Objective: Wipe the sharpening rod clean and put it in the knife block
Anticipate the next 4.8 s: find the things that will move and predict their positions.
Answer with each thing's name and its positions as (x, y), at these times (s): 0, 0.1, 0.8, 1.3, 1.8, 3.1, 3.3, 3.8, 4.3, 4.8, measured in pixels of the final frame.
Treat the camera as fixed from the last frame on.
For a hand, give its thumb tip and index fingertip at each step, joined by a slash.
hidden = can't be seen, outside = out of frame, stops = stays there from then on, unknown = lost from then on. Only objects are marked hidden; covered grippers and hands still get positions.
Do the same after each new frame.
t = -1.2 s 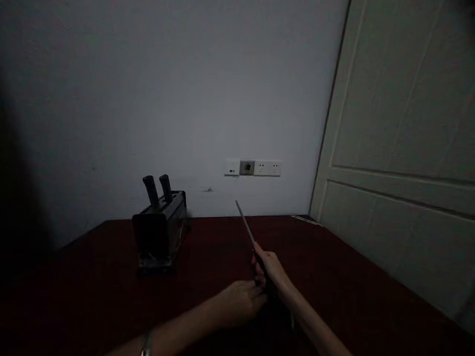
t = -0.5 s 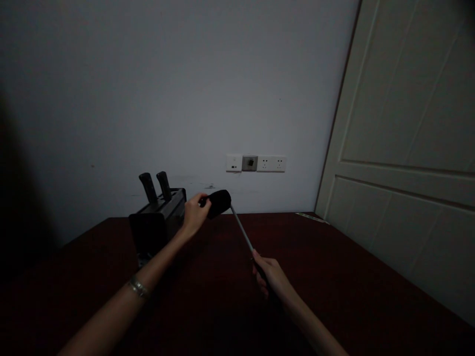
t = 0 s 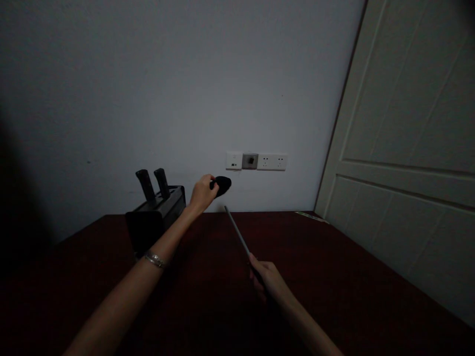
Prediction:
metal sharpening rod with black handle: (244, 245) (244, 245) (245, 245) (247, 243) (245, 244) (250, 243) (251, 240) (249, 236) (248, 233) (245, 240)
black and white cleaning cloth: (220, 186) (231, 203) (233, 210) (236, 210) (231, 206) (247, 223) (254, 232) (256, 235) (253, 230) (234, 199)
left hand: (215, 184)/(216, 181) (224, 200)/(226, 196) (233, 211)/(236, 209) (231, 220)/(242, 213) (225, 202)/(228, 194) (245, 232)/(250, 229) (253, 246)/(259, 242) (254, 254)/(261, 249) (249, 240)/(255, 238) (230, 203)/(236, 202)

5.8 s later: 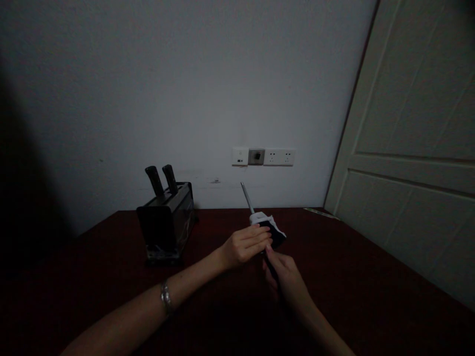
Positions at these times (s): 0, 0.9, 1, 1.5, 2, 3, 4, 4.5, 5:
metal sharpening rod with black handle: (260, 231) (256, 233) (254, 234) (255, 234) (256, 234) (258, 241) (258, 235) stops
black and white cleaning cloth: (268, 230) (243, 188) (233, 178) (226, 212) (224, 215) hidden (232, 195) (257, 227) (264, 233)
left hand: (264, 250)/(272, 244) (239, 192)/(245, 192) (229, 183)/(236, 179) (225, 214)/(224, 209) (225, 216)/(224, 212) unknown
right hand: (266, 246)/(264, 269) (262, 248)/(261, 273) (262, 249)/(259, 273) (256, 252)/(260, 264) (257, 251)/(259, 264) (257, 247)/(255, 264) (265, 247)/(259, 268) (266, 246)/(260, 263) (267, 247)/(263, 263)

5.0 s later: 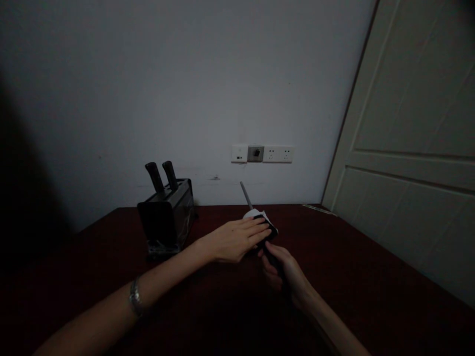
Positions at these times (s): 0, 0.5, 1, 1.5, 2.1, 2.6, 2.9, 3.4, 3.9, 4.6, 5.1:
metal sharpening rod with black handle: (259, 230) (249, 234) (249, 235) (250, 237) (249, 234) (253, 234) (247, 236) (254, 231) (255, 231) (258, 221) (253, 202)
black and white cleaning cloth: (261, 226) (252, 233) (249, 228) (237, 196) (226, 171) (253, 219) (251, 233) (250, 216) (240, 188) (220, 195) (214, 206)
left hand: (256, 249)/(272, 234) (251, 248)/(261, 243) (248, 239)/(255, 235) (235, 202)/(241, 201) (223, 173)/(231, 171) (246, 232)/(261, 230) (250, 252)/(261, 248) (250, 228)/(257, 228) (239, 190)/(246, 192) (219, 190)/(222, 189) (201, 194)/(213, 192)
right hand: (264, 240)/(260, 255) (257, 248)/(254, 267) (256, 248)/(252, 265) (255, 249)/(252, 268) (254, 250)/(252, 269) (258, 247)/(255, 264) (253, 252)/(252, 270) (257, 248)/(257, 265) (258, 246)/(257, 263) (261, 248)/(257, 258) (250, 227)/(246, 232)

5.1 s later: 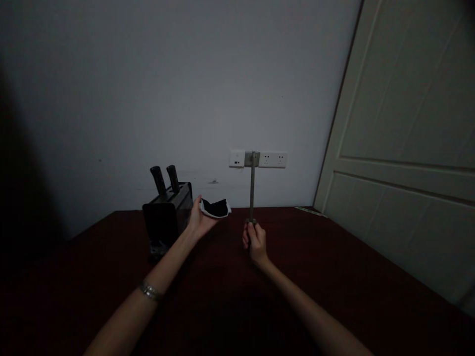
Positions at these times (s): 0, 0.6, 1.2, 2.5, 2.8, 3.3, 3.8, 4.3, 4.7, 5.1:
metal sharpening rod with black handle: (252, 203) (242, 211) (238, 213) (236, 213) (237, 212) (238, 212) (234, 212) (228, 216) (232, 213) (231, 214)
black and white cleaning cloth: (215, 208) (213, 209) (235, 235) (224, 226) (213, 217) (226, 232) (213, 219) stops
left hand: (204, 196)/(214, 194) (215, 207)/(213, 206) (235, 240)/(245, 229) (228, 223)/(225, 225) (217, 218)/(217, 215) (230, 233)/(234, 229) (215, 216)/(214, 217) stops
right hand: (249, 225)/(245, 230) (243, 232)/(241, 240) (240, 235)/(238, 240) (239, 235)/(237, 241) (239, 234)/(236, 240) (239, 235)/(237, 241) (236, 235)/(232, 241) (233, 235)/(236, 239) (236, 230)/(235, 234) (240, 228)/(232, 233)

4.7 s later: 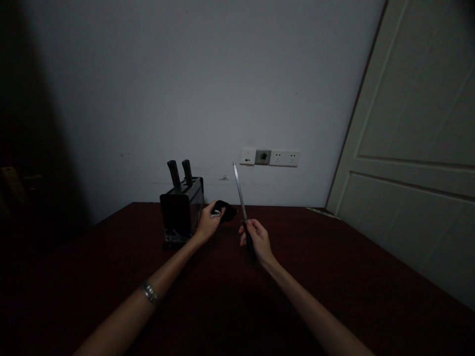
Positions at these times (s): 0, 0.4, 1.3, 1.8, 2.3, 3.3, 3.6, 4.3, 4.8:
metal sharpening rod with black handle: (243, 206) (242, 206) (246, 207) (246, 206) (249, 207) (248, 207) (254, 206) (244, 205) (254, 206)
black and white cleaning cloth: (224, 211) (225, 210) (241, 226) (237, 222) (233, 216) (239, 223) (227, 213) (221, 208) (226, 210)
left hand: (226, 208)/(224, 210) (226, 208)/(225, 210) (244, 228)/(249, 220) (240, 219)/(241, 217) (236, 216)/(236, 210) (239, 222)/(239, 216) (228, 211)/(226, 208) (222, 206)/(219, 203) (228, 210)/(225, 206)
right hand: (247, 222)/(246, 226) (250, 220)/(242, 225) (253, 220)/(247, 234) (253, 220)/(246, 237) (255, 219)/(248, 235) (254, 221)/(246, 236) (258, 219)/(251, 231) (247, 225)/(251, 229) (253, 221)/(249, 221)

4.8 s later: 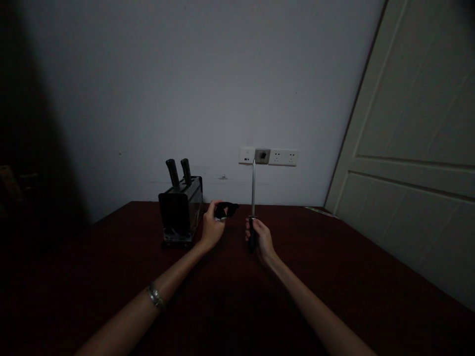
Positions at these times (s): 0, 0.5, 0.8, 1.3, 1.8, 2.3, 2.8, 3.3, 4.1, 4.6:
black and white cleaning cloth: (225, 210) (243, 226) (242, 226) (240, 221) (240, 221) (227, 212) (225, 209) (239, 216) (245, 227) (242, 227)
left hand: (227, 209)/(224, 206) (241, 227)/(245, 219) (237, 231)/(245, 220) (242, 220)/(243, 216) (240, 222)/(244, 217) (228, 209)/(227, 209) (227, 206)/(226, 206) (236, 217)/(242, 210) (242, 233)/(251, 222) (239, 231)/(246, 221)
right hand: (252, 220)/(248, 220) (248, 225)/(247, 229) (249, 226)/(246, 229) (250, 225)/(247, 230) (250, 228)/(248, 235) (256, 223)/(247, 225) (248, 223)/(250, 226) (251, 221)/(250, 223) (251, 226)/(248, 228) (251, 225)/(247, 232)

